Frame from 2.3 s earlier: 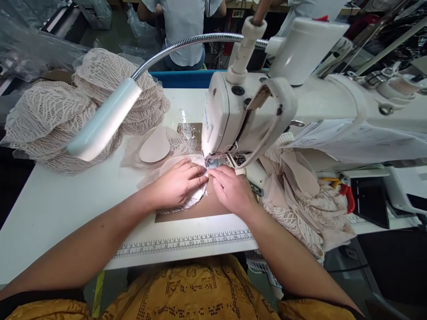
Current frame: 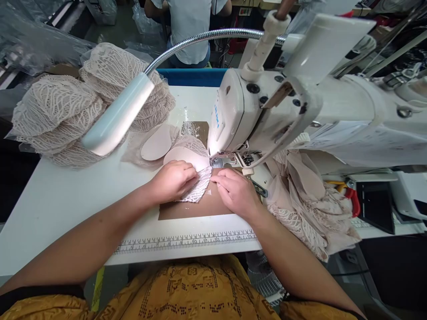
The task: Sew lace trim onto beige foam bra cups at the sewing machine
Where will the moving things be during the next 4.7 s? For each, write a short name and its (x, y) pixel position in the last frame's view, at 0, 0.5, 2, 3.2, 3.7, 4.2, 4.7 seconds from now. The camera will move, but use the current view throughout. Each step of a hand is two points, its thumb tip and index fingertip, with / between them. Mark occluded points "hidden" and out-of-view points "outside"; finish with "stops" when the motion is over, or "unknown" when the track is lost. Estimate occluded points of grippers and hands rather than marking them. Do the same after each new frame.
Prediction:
beige foam bra cup with lace: (189, 167) (188, 168) (187, 163) (187, 163) (187, 164) (186, 160) (185, 156)
left hand: (199, 178)/(193, 182) (196, 188)/(195, 183) (202, 188)/(209, 173) (199, 194)/(206, 191) (199, 197)/(207, 195) (205, 182)/(210, 174) (204, 182)/(211, 172)
right hand: (221, 182)/(208, 180) (218, 183)/(208, 183) (222, 180)/(211, 172) (218, 190)/(207, 189) (219, 190)/(207, 190) (218, 192)/(209, 191) (218, 184)/(211, 183)

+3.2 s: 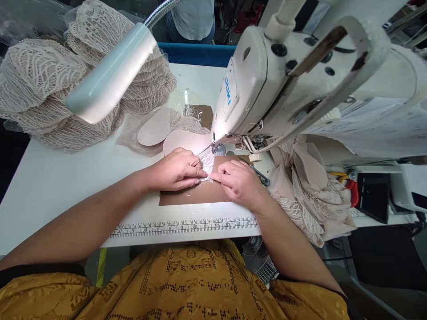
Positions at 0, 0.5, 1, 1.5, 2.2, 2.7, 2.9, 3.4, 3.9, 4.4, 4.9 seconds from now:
beige foam bra cup with lace: (189, 149) (188, 149) (188, 145) (187, 141) (187, 137) (186, 133) (184, 133) (186, 150) (187, 156) (188, 151) (186, 146)
left hand: (201, 181)/(208, 178) (201, 184)/(209, 182) (207, 169)/(213, 161) (207, 169)/(214, 160) (205, 165)/(214, 158) (205, 161)/(213, 155) (203, 161)/(212, 153) (201, 171)/(194, 161) (206, 176)/(215, 166) (204, 172)/(214, 161) (204, 166)/(200, 171)
right hand: (220, 177)/(209, 177) (222, 177)/(209, 177) (221, 179)/(211, 178) (220, 172)/(213, 171) (225, 166)/(213, 157) (225, 166)/(213, 158) (225, 165)/(213, 158) (229, 166)/(217, 158) (230, 167)/(217, 159) (226, 166)/(215, 162) (223, 167)/(212, 157)

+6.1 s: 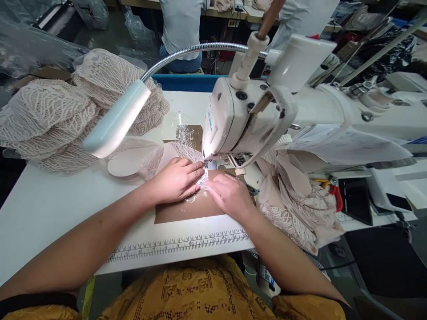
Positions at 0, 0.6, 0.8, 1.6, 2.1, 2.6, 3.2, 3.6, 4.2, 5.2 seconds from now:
beige foam bra cup with lace: (177, 158) (173, 155) (172, 154) (165, 152) (181, 202) (180, 207) (189, 229) (190, 233) (189, 219) (194, 219)
dark metal thread snips: hidden hidden hidden hidden (231, 175) (227, 177) (208, 193) (206, 193) (216, 182) (222, 189)
left hand: (201, 186)/(205, 172) (196, 178)/(203, 169) (192, 175)/(201, 170) (190, 172)/(193, 160) (187, 232)/(201, 221) (181, 182)/(181, 176) (198, 200)/(200, 198) (201, 203)/(196, 207) (192, 187)/(192, 191) (170, 187)/(175, 178)
right hand: (210, 185)/(207, 186) (209, 183)/(204, 176) (209, 182)/(204, 176) (223, 176)/(222, 173) (243, 182)/(234, 182) (224, 180)/(217, 174) (205, 198)/(197, 189) (202, 194)/(200, 194) (210, 183)/(205, 190) (213, 196)/(213, 194)

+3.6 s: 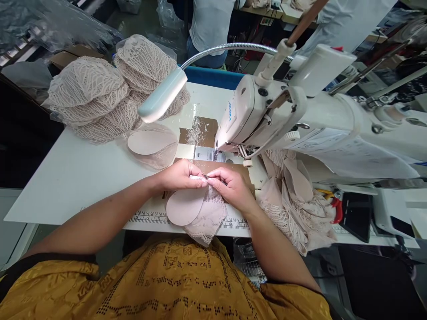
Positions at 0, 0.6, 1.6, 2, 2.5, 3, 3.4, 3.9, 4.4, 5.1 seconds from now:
beige foam bra cup with lace: (193, 209) (194, 198) (198, 199) (200, 198) (202, 204) (232, 213) (228, 219) stops
beige foam bra cup with lace: (151, 143) (151, 143) (151, 143) (151, 143) (160, 162) (174, 187) (178, 208) (181, 202) (175, 197) (177, 198)
dark metal thread snips: (213, 178) (224, 170) (228, 178) (228, 181) (204, 202) (234, 185) (204, 169) (209, 170) (205, 165) (206, 171)
left hand: (208, 186)/(202, 190) (201, 171)/(200, 176) (181, 168)/(187, 161) (176, 152)/(181, 146) (171, 149)/(170, 145) (182, 166)/(183, 166) (193, 189)/(191, 183) (195, 181)/(193, 177) (194, 173)/(195, 174) (197, 176)/(197, 177)
right hand: (209, 179)/(207, 179) (218, 171)/(212, 177) (218, 183)/(218, 182) (222, 186)/(221, 185) (211, 201)/(204, 206) (220, 187)/(218, 185) (192, 176)/(197, 176) (198, 172)/(200, 176) (206, 167)/(199, 164) (199, 172)/(199, 171)

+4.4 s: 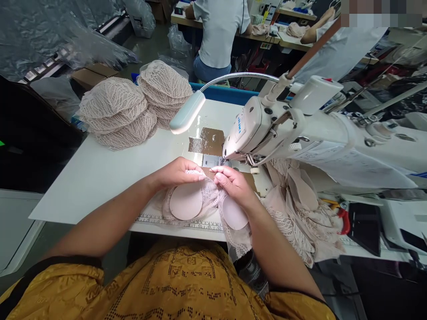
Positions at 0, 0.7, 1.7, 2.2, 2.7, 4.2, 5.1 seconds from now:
beige foam bra cup with lace: (236, 219) (236, 221) (247, 224) (245, 224) (244, 223) stops
beige foam bra cup with lace: (188, 200) (190, 202) (200, 189) (205, 182) (204, 177) (210, 160) (208, 158)
dark metal thread snips: (215, 172) (215, 177) (233, 184) (226, 188) (225, 190) (222, 185) (222, 187)
left hand: (205, 179)/(205, 180) (207, 182)/(207, 182) (201, 170)/(202, 163) (210, 168)/(215, 160) (198, 161)/(207, 149) (208, 175)/(219, 165) (212, 175)/(222, 169)
right hand: (216, 174)/(209, 171) (209, 178)/(208, 177) (224, 187)/(227, 188) (230, 188)/(218, 182) (231, 189)/(219, 181) (226, 184)/(220, 175) (225, 184)/(219, 175)

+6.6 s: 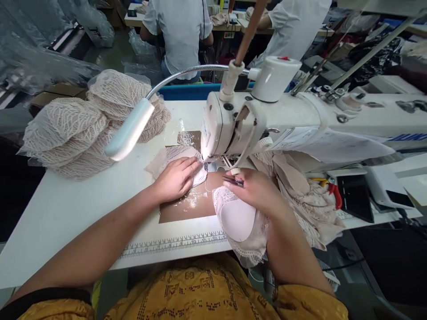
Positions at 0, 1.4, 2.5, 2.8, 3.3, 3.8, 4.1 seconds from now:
beige foam bra cup with lace: (240, 222) (115, 80) (119, 89) stops
beige foam bra cup with lace: (177, 164) (56, 100) (64, 122) stops
dark metal thread snips: (234, 181) (109, 92) (326, 189) (272, 249) hidden hidden hidden
beige bra cup with loose lace and mesh: hidden hidden (284, 210) (284, 210) (226, 299) (142, 234) (147, 238)
left hand: (193, 178)/(201, 164) (22, 122)/(19, 104) (221, 227)/(229, 217) (279, 197)/(272, 199) (209, 305)/outside (129, 216)/(143, 205) (151, 238)/(167, 206)
right hand: (226, 184)/(225, 179) (109, 100)/(103, 96) (319, 187)/(314, 185) (272, 242)/(264, 243) (271, 211)/(258, 206) (229, 189)/(217, 183) (180, 223)/(170, 215)

